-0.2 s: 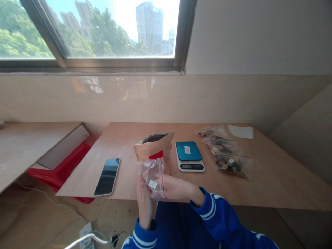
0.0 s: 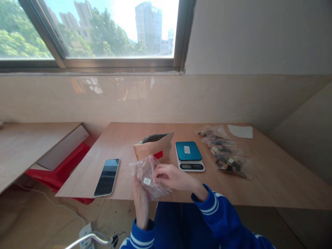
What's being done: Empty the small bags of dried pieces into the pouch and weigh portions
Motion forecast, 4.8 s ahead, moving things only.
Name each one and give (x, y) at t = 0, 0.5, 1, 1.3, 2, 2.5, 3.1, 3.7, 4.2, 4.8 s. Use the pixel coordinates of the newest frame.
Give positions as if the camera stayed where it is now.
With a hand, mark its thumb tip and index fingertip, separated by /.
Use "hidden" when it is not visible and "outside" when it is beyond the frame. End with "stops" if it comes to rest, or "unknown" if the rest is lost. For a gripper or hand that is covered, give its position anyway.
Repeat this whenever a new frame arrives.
brown paper pouch with red label: (154, 148) (154, 148) (154, 148) (154, 148) (159, 140) stops
small clear zip bag: (149, 178) (149, 180) (154, 188) (143, 184) (140, 171) stops
small clear zip bag: (233, 165) (233, 165) (233, 165) (233, 165) (233, 165) (233, 164) (232, 162) (176, 177) (180, 184) (188, 189)
left hand: (134, 175)/(136, 165) (132, 177)/(135, 167) (140, 180)/(141, 175) (127, 174)/(133, 177) (133, 159)/(128, 159) (142, 169)/(139, 162) (168, 171)/(169, 170) (182, 180)/(184, 186) (185, 188)/(187, 196) (169, 187)/(177, 178)

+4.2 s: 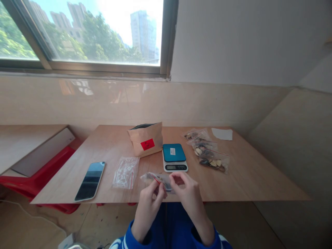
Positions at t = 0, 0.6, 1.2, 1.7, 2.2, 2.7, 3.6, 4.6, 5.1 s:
small clear zip bag: (159, 183) (165, 186) (157, 186) (155, 189) (152, 185) (147, 183) (139, 184) stops
handful of dried pieces: hidden hidden hidden (160, 187) (156, 180) (156, 128) (142, 124) stops
left hand: (164, 186)/(166, 194) (150, 187)/(159, 178) (150, 182)/(152, 177) (146, 179)/(153, 182) (141, 177)/(152, 175) (137, 177)/(144, 172) (129, 179)/(134, 172) stops
right hand: (174, 176)/(172, 178) (179, 167)/(176, 168) (163, 198)/(150, 174) (158, 193)/(152, 189) (158, 180)/(154, 175) (157, 131)/(159, 126) (144, 127)/(143, 123) (145, 129)/(141, 124) (145, 128)/(140, 126)

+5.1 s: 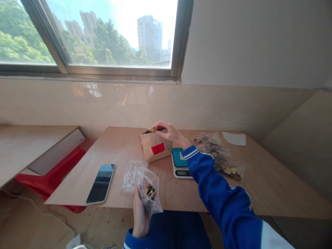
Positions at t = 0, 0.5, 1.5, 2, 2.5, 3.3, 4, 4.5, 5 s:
small clear zip bag: (149, 191) (148, 191) (149, 191) (152, 183) (152, 183) (152, 173) (151, 173) (151, 173) (147, 173)
handful of dried pieces: hidden hidden hidden hidden hidden hidden (159, 172) (160, 143) (157, 128)
handful of dark dried pieces: hidden hidden hidden hidden hidden (153, 185) (149, 183) (147, 182) (143, 182)
left hand: (139, 184)/(144, 177) (139, 183)/(144, 176) (140, 183)/(146, 177) (141, 179)/(148, 173) (141, 180)/(148, 173) (146, 168)/(150, 166) unknown
right hand: (156, 132)/(152, 129) (157, 132)/(153, 129) (152, 128)/(153, 129) (164, 136)/(160, 130) (162, 131)/(160, 129) (159, 183)/(148, 173) (158, 179)/(152, 172) (160, 145)/(157, 138) (157, 131)/(152, 128)

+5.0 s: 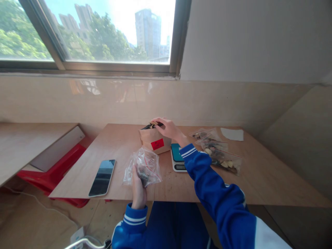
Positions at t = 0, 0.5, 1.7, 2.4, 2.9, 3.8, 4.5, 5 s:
small clear zip bag: (146, 167) (148, 166) (151, 162) (142, 159) (142, 159) (145, 162) (144, 163) (148, 170)
handful of dark dried pieces: (143, 176) (146, 175) (155, 168) (157, 123) (157, 127) hidden hidden hidden
left hand: (135, 164)/(143, 159) (137, 166)/(140, 158) (145, 168)/(141, 156) (137, 165)/(131, 154) (136, 165)/(131, 155) (138, 166)/(132, 155) (137, 169)/(130, 156) (137, 163)/(138, 162)
right hand: (156, 126)/(151, 124) (159, 136)/(153, 138) (155, 171)/(151, 164) (156, 125)/(158, 118) (154, 127)/(148, 127) (152, 156)/(153, 157) (152, 133)/(149, 133) (150, 149)/(151, 151)

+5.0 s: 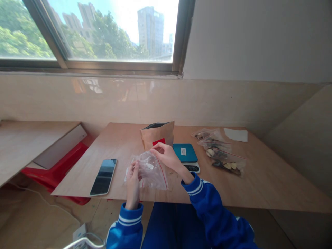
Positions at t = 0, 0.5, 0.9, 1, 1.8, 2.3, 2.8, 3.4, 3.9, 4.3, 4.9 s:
small clear zip bag: (149, 170) (137, 170) (140, 171) (136, 171) (133, 172) stops
small clear zip bag: (229, 164) (229, 164) (227, 164) (223, 164) (170, 173) (169, 181) (193, 173) (170, 185) (167, 184) (163, 182) (162, 180)
left hand: (138, 163)/(140, 162) (130, 156)/(128, 157) (140, 163)/(139, 157) (144, 171)/(143, 162) (176, 173)/(176, 178) (172, 177)/(171, 186) (155, 176)/(162, 180) (155, 175)/(155, 169) (161, 177)/(157, 170) (148, 174)/(154, 168) (148, 175)/(153, 166)
right hand: (152, 150)/(152, 151) (200, 143)/(197, 144) (227, 151)/(230, 156) unknown

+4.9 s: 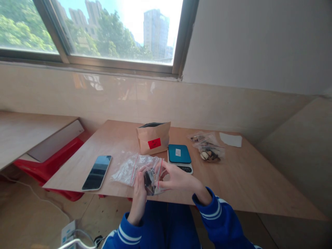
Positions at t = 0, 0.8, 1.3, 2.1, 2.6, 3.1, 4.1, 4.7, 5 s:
small clear zip bag: (152, 176) (154, 177) (153, 175) (149, 172) (148, 170) (152, 168) (153, 167) (152, 166) (148, 163)
handful of dried pieces: hidden (154, 176) (162, 168) (156, 122) hidden hidden hidden hidden hidden
handful of dried pieces: hidden hidden (157, 184) (149, 182) (150, 178) (150, 176) (150, 175) (157, 164) (159, 156)
left hand: (140, 172)/(147, 165) (140, 171)/(148, 165) (138, 170)/(144, 162) (131, 170)/(136, 162) (132, 172)/(136, 162) (148, 179)/(139, 160) (147, 174)/(144, 163) (143, 172)/(143, 163) (138, 171)/(138, 162)
right hand: (156, 186)/(155, 174) (154, 186)/(150, 175) (156, 176)/(152, 169) (155, 123)/(151, 121) (152, 127)/(148, 120) (157, 164)/(154, 166) (152, 184)/(146, 172) (159, 172)/(156, 162) (158, 165)/(157, 154)

